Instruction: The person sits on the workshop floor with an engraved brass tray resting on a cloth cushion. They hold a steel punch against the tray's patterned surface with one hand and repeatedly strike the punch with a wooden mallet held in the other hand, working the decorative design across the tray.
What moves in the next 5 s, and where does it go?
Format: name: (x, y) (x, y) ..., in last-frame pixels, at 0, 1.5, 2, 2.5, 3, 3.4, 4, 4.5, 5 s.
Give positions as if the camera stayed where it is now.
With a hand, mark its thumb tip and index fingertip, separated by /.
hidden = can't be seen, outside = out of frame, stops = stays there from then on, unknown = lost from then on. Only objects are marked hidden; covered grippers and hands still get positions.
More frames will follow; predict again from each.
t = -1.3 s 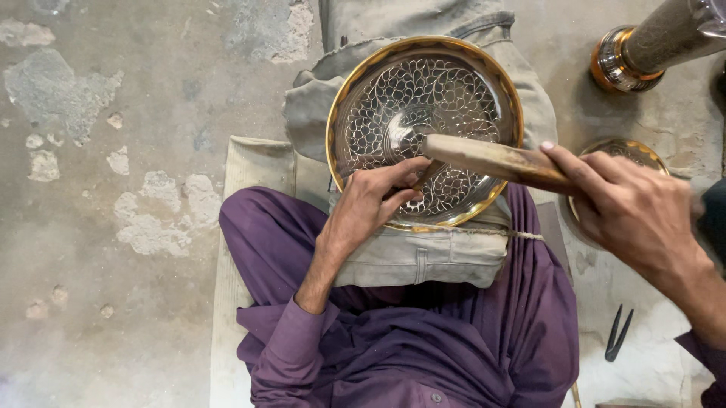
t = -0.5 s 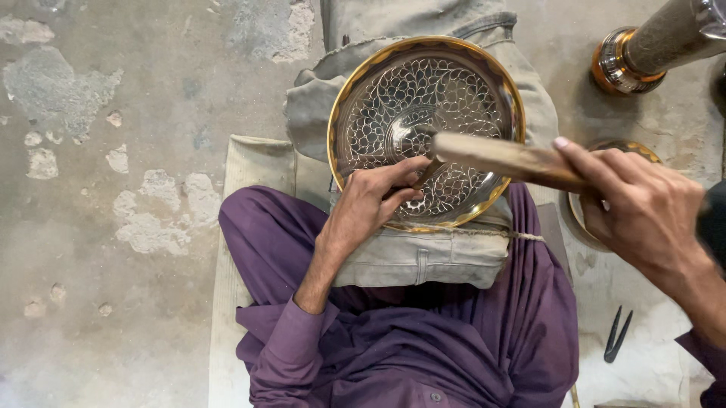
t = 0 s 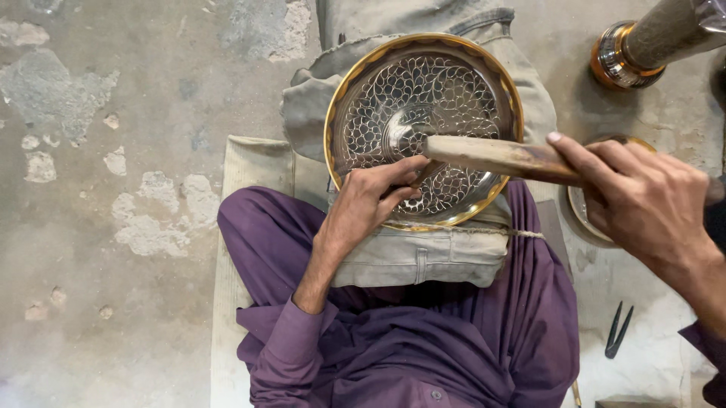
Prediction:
wooden mallet stick: (556, 165) (573, 139) (566, 145) (545, 157) (532, 169) (547, 163) (548, 178) (638, 133) (541, 134)
steel punch: (428, 171) (432, 169) (430, 164) (433, 169) (431, 168) (430, 171) (410, 155) (417, 153) (421, 150)
left hand: (414, 192)/(424, 155) (415, 191)/(427, 153) (415, 189)/(425, 152) (416, 189)/(428, 153) (418, 189)/(428, 153) (418, 190)/(429, 154) (409, 174)/(416, 138) (416, 175)/(416, 140) (417, 174)/(418, 137)
right hand: (575, 183)/(568, 132) (580, 186)/(579, 132) (566, 186)/(566, 137) (580, 185)/(571, 133) (569, 189)/(561, 141) (574, 187)/(565, 138) (569, 203)/(566, 159) (534, 229)/(548, 194) (573, 172)/(573, 108)

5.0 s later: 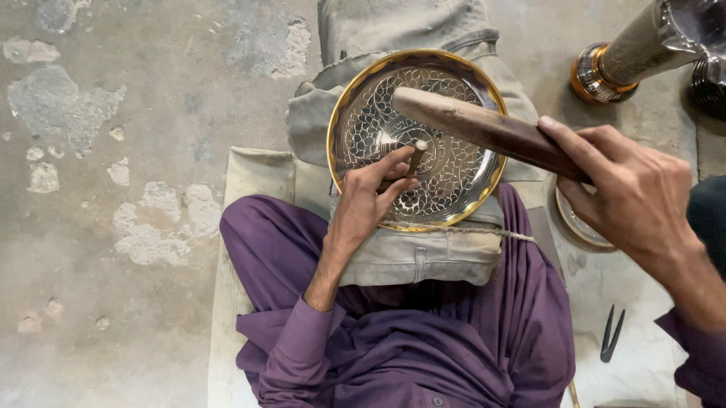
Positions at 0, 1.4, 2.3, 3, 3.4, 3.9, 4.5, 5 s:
wooden mallet stick: (524, 142) (529, 150) (550, 107) (546, 131) (546, 121) (532, 141) (562, 106) (535, 132)
right hand: (555, 176)/(552, 117) (565, 168)/(546, 121) (557, 161)/(551, 104) (560, 173)/(552, 121) (573, 167)/(578, 105) (564, 164)/(553, 116) (560, 172)/(566, 117) (568, 167)/(559, 110)

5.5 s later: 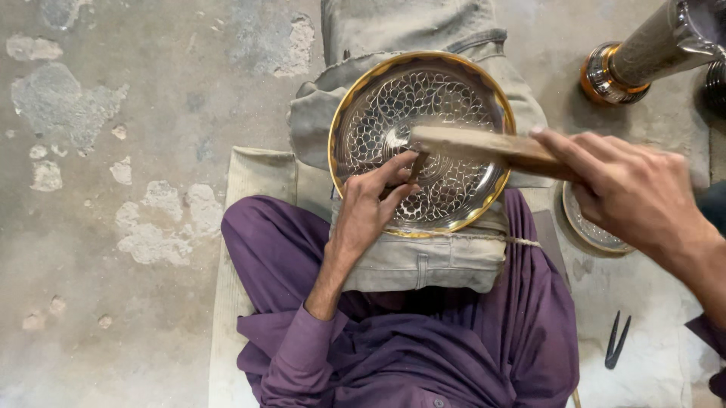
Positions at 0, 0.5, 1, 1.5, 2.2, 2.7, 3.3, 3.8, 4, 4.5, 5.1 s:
wooden mallet stick: (531, 156) (536, 151) (560, 121) (535, 141) (544, 156) (548, 158) (553, 149) (535, 152) (542, 162) (547, 135) (541, 156)
right hand: (569, 172)/(550, 125) (568, 174)/(559, 139) (574, 169)/(571, 115) (570, 170)/(557, 121) (564, 172)/(554, 123) (565, 171)/(552, 123) (574, 163)/(554, 117) (565, 177)/(547, 129) (565, 181)/(544, 132) (575, 176)/(572, 113) (556, 199)/(557, 148)

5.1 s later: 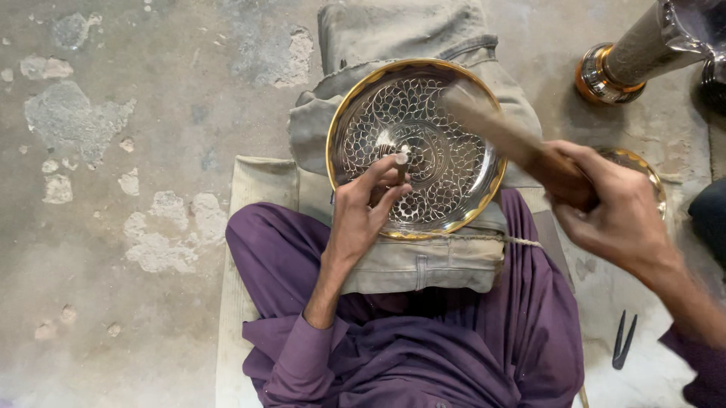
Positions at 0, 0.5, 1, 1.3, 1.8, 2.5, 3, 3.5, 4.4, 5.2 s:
wooden mallet stick: (533, 156) (591, 128) (548, 122) (525, 158) (527, 152) (532, 159) (535, 159) (537, 155) (533, 156) (555, 141)
steel punch: (400, 170) (427, 175) (429, 176) stops
left hand: (408, 189)/(403, 154) (425, 198)/(425, 162) stops
right hand: (550, 199)/(548, 148) (532, 224)/(541, 198) (552, 191)/(573, 136) (560, 190)/(541, 141) (563, 187)/(547, 131) (563, 182)/(548, 135) (565, 183)/(551, 134) (570, 179)/(552, 129) (567, 178)/(550, 130) (576, 189)/(566, 133)

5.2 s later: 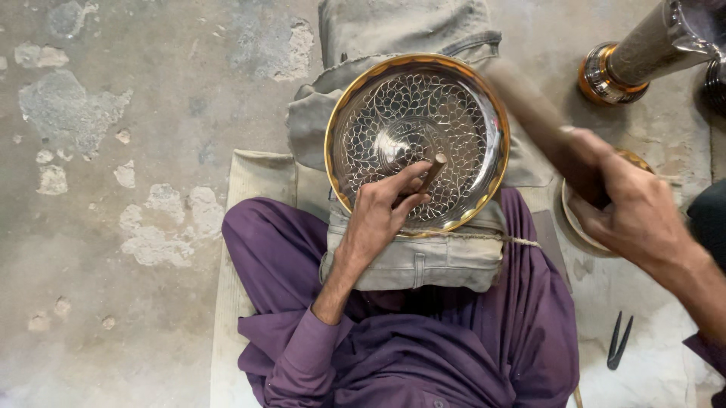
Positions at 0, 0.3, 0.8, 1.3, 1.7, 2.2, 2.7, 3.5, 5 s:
wooden mallet stick: (558, 142) (556, 142) (571, 148) (563, 122) (521, 162) (511, 165) (518, 170) (527, 150) (552, 151)
steel punch: (432, 172) (433, 174) (411, 165) (434, 169) stops
left hand: (424, 196)/(428, 161) (424, 199)/(428, 162) (414, 186)/(413, 152) (423, 191)/(430, 155) stops
right hand: (577, 191)/(570, 134) (584, 191)/(572, 135) (565, 212)/(576, 160) (536, 215)/(546, 188) (558, 194)/(558, 139) (546, 181)/(541, 127) (555, 196)/(547, 142) (554, 185)/(553, 139) (567, 193)/(569, 148)

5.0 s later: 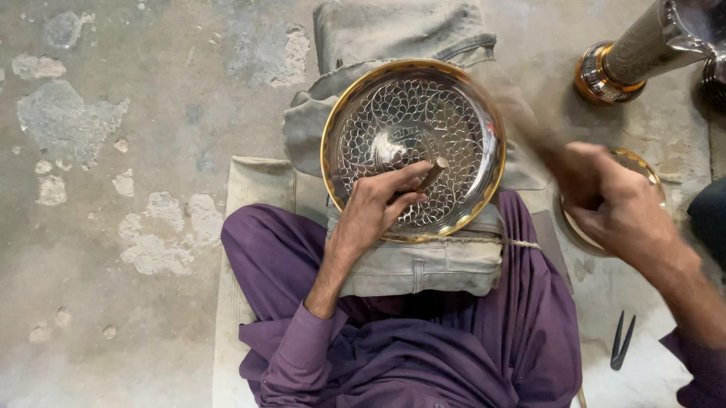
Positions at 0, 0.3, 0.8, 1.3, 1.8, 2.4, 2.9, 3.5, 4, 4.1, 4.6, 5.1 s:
wooden mallet stick: (550, 153) (525, 174) (545, 158) (543, 153) (552, 156) (525, 172) (526, 179) (548, 138) (560, 133) (518, 173) (524, 180) (537, 156)
right hand: (566, 194)/(567, 149) (569, 197)/(569, 157) (567, 194)/(566, 154) (570, 201)/(568, 159) (565, 197)/(567, 161) (562, 194)/(569, 159) (559, 202)/(567, 169) (554, 199)/(555, 144) (555, 198)/(559, 143) (553, 198)/(558, 146) (558, 204)/(560, 157) (566, 196)/(567, 142)

